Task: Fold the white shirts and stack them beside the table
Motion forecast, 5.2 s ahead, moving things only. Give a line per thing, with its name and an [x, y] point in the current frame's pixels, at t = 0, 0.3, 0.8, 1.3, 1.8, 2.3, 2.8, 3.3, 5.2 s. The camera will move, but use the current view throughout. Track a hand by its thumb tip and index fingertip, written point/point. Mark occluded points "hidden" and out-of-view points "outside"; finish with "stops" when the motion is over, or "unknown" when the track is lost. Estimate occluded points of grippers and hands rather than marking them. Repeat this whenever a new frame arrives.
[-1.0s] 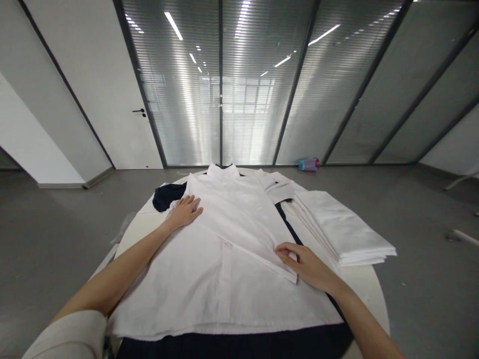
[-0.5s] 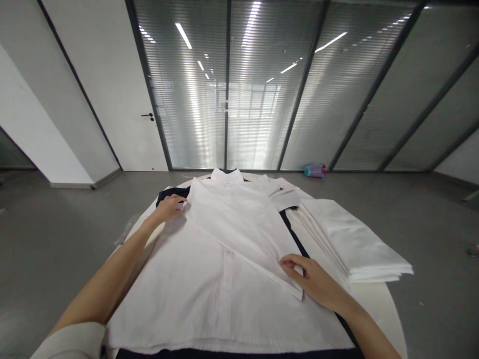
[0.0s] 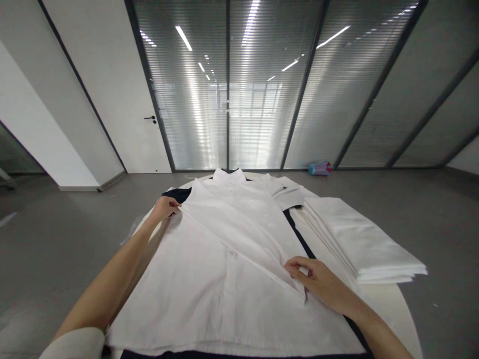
white collared shirt: [232, 263] [232, 264] [232, 261] [232, 263] [232, 260] [232, 253] stops
left hand: [177, 209]/[180, 207] [178, 209]/[180, 208] [177, 210]/[180, 208] [179, 210]/[180, 208] [212, 190]/[209, 185] [211, 192]/[200, 184] [212, 208]/[209, 200] stops
right hand: [286, 265]/[284, 272] [290, 260]/[288, 272] [286, 262]/[298, 284] [287, 261]/[294, 283] [254, 255]/[255, 236] [248, 263]/[249, 240] [268, 209]/[264, 209] [309, 194]/[308, 189] unknown

